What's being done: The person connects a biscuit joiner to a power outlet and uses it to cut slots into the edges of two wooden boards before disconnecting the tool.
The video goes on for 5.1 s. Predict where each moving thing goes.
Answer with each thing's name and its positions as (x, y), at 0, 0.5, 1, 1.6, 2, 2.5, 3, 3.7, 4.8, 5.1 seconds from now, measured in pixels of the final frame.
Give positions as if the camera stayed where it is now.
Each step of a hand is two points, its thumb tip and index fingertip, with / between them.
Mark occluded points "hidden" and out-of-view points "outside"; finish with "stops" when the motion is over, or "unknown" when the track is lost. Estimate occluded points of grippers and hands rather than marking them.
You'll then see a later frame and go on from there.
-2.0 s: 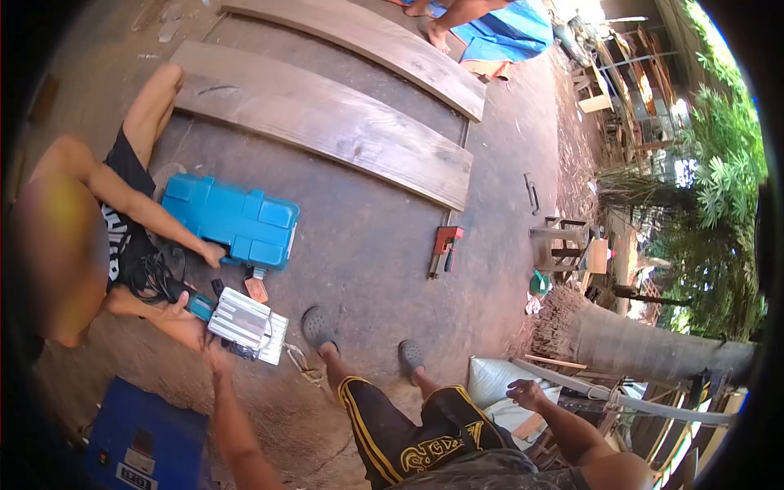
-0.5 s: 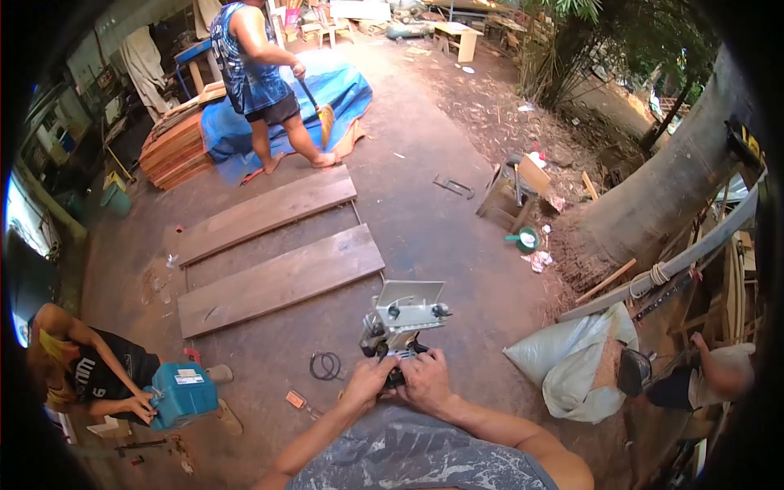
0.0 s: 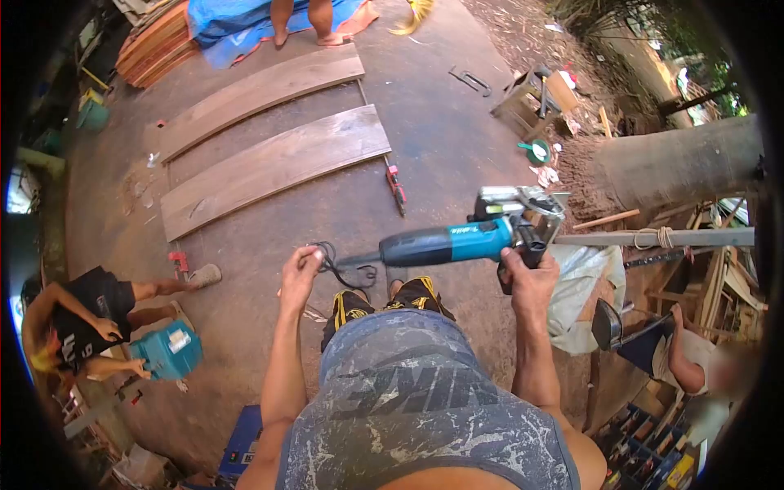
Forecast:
teal biscuit joiner: (484, 239) (483, 249) (527, 258) (451, 163) (365, 66) (343, 88) (347, 89) (341, 88) stops
black power cord with plug: (337, 269) (321, 239) (219, 259) (155, 216) (212, 199) (239, 206) (240, 181) (257, 181) (242, 247) (242, 247)
left hand: (327, 254)/(326, 249) (324, 236)/(320, 234) (143, 240)/(142, 245) (80, 210)/(75, 214) (167, 196)/(163, 199) (216, 196)/(212, 199) (241, 167)/(236, 165) (260, 170)/(256, 172) (288, 272)/(281, 282) (293, 287)/(285, 297)
right hand: (507, 250)/(512, 257) (520, 266)/(534, 268) (569, 274)/(575, 274) (484, 161)/(489, 156) (378, 65)/(380, 60) (346, 80)/(344, 76) (349, 86)/(346, 85) (345, 87)/(345, 75) (367, 107)/(378, 96) (393, 96)/(397, 86)

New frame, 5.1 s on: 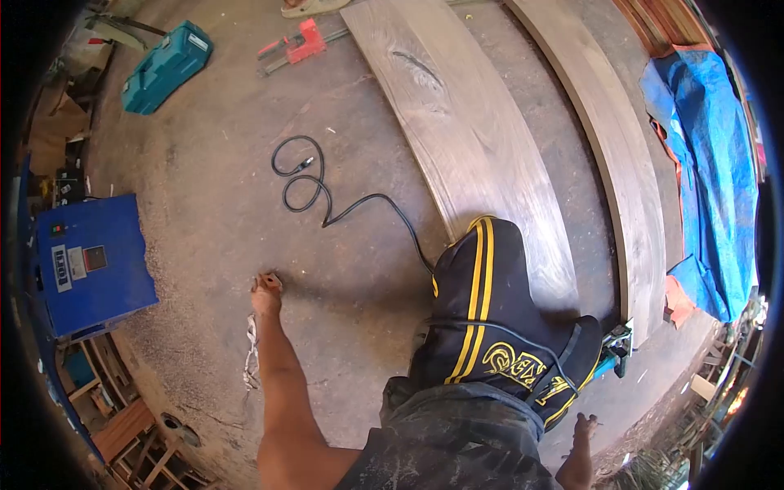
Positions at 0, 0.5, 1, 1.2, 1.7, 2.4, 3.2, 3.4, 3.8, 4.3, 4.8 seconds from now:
black power cord with plug: (318, 198) (318, 198) (318, 198) (318, 198) (326, 184) (340, 289) (338, 285) (341, 284) (339, 283) (594, 352) (594, 352)
orange and white extension socket box: (267, 283) (362, 294) (345, 290) (348, 292) (350, 294) (350, 294) (350, 294) (350, 294) (350, 294) hidden hidden
left hand: (279, 288)/(261, 274) (316, 280)/(304, 276) (341, 290)/(335, 280) (339, 286)/(334, 274) (312, 171)/(307, 162) (322, 301)/(319, 304) (353, 286)/(352, 298) (349, 288)/(349, 297) (346, 291)/(343, 301) (416, 271)/(413, 250) (522, 336)/(516, 318)
right hand: (579, 416)/(591, 415) (580, 405)/(586, 401) (574, 396)/(579, 389) (581, 398)/(581, 393) (576, 405)/(576, 402) (568, 399)/(570, 393) (570, 392)/(579, 395) (574, 383)/(584, 391) (579, 368)/(579, 373) (594, 351)/(592, 362) (598, 349)/(593, 358)

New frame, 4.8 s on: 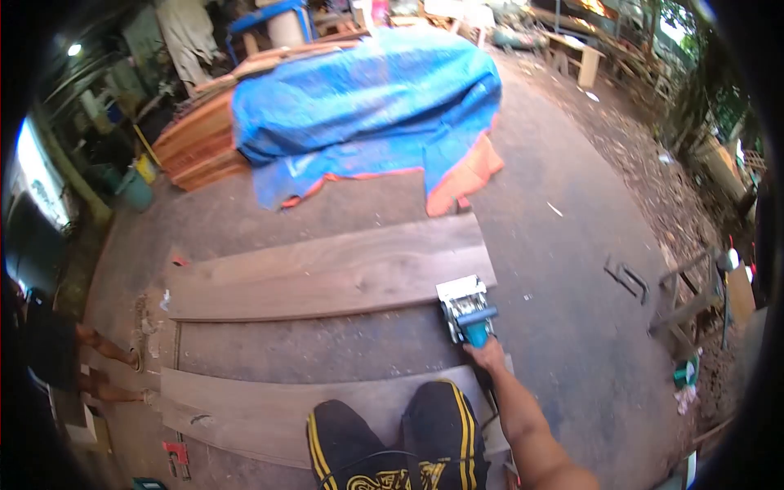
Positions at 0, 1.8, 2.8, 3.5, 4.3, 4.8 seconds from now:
teal biscuit joiner: (472, 321) (479, 324) (475, 304) (474, 307) (471, 310) (464, 309)
left hand: outside/(317, 486) (355, 401)/(345, 389) (481, 313)/(477, 302) (475, 320)/(475, 307) (481, 326)/(467, 319) (476, 330)/(461, 326)
right hand: (466, 347)/(487, 341) (472, 352)/(482, 356) (466, 341)/(484, 339) (464, 334)/(484, 335) (464, 340)/(483, 338) (463, 346)/(481, 330)

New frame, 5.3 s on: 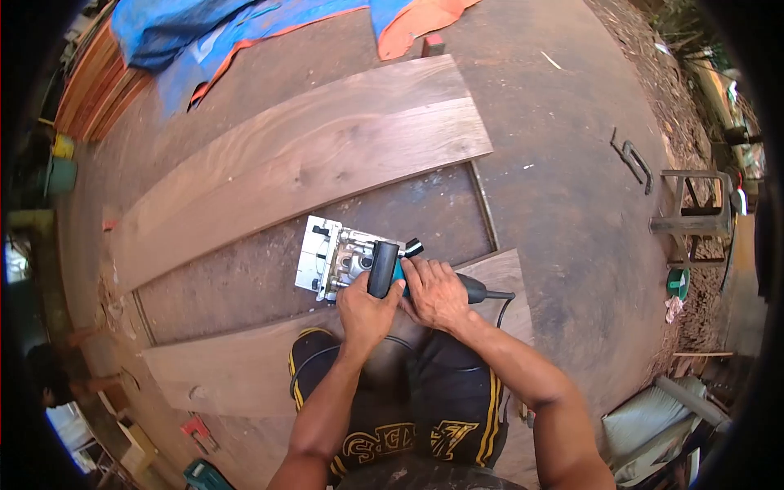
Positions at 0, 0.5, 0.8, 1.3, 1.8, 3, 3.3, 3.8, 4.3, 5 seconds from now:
teal biscuit joiner: (380, 267) (393, 240) (468, 225) (476, 207) (471, 201) stops
left hand: (400, 283)/(384, 281) (413, 256)/(396, 256) (480, 244)/(469, 233) (489, 220)/(476, 207) (443, 165)/(440, 160) stops
right hand: (401, 296)/(408, 259) (415, 275)/(426, 232) (482, 294)/(498, 255) (476, 277)/(498, 246) (471, 265)/(497, 224) (471, 272)/(491, 229) (472, 272)/(493, 227) (471, 272)/(493, 227) (471, 274)/(485, 236) (473, 271)/(483, 236)

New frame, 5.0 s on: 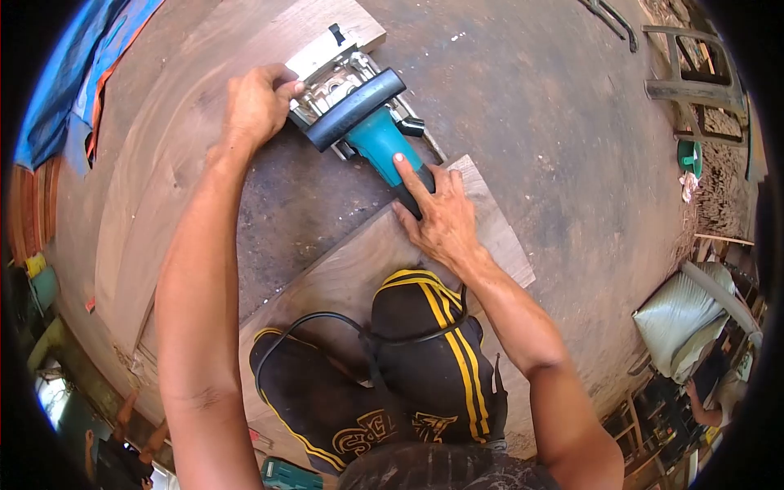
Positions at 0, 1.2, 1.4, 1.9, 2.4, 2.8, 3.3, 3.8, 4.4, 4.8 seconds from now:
teal biscuit joiner: (356, 113) (355, 117) (355, 117) (337, 128) (281, 174) (230, 255) (212, 251) stops
left hand: (299, 83)/(292, 77) (299, 86)/(289, 85) (295, 97)/(284, 90) (241, 392)/(234, 382) (222, 388)/(216, 379) (226, 395)/(218, 387) (184, 354)/(176, 344) (172, 238)/(172, 230) stops
right hand: (406, 211)/(398, 159) (400, 211)/(400, 145) (404, 214)/(414, 137) (401, 227)/(409, 147) (337, 278)/(341, 206) (287, 331)/(273, 283) (268, 318)/(255, 274) (268, 319)/(251, 275) (266, 321)/(240, 281) (265, 319)/(241, 279)

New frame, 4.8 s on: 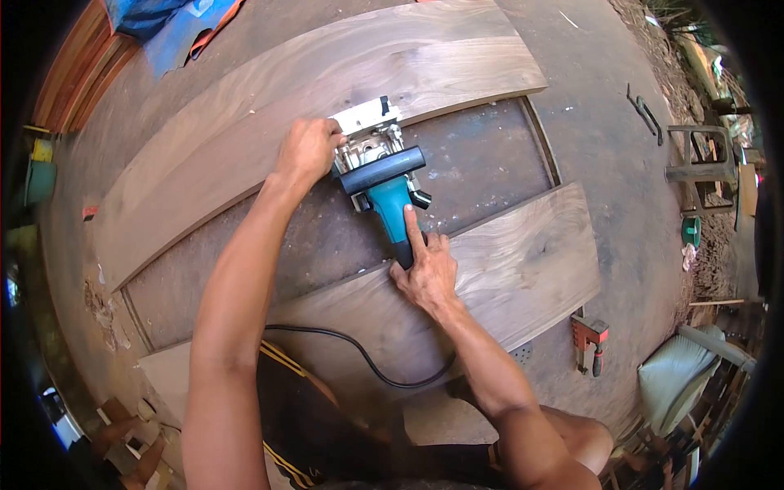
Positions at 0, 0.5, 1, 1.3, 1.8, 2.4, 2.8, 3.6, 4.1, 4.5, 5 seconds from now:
teal biscuit joiner: (381, 173) (381, 172) (381, 174) (381, 172) (379, 168) (377, 163) (379, 176) (257, 244) (244, 234) stops
left hand: (341, 137)/(335, 135) (340, 138)/(335, 133) (341, 138)/(334, 134) (341, 137)/(335, 135) (341, 137)/(336, 135) (342, 137)/(336, 133) (343, 135)/(337, 132) (225, 212)/(223, 210) (217, 204)/(216, 196) stops
right hand: (397, 268)/(412, 206) (397, 267)/(411, 204) (398, 269)/(412, 207) (396, 269)/(413, 204) (394, 264)/(411, 200) (392, 256)/(409, 192) (395, 268)/(412, 203) (285, 324)/(284, 272) (268, 314)/(267, 264) stops

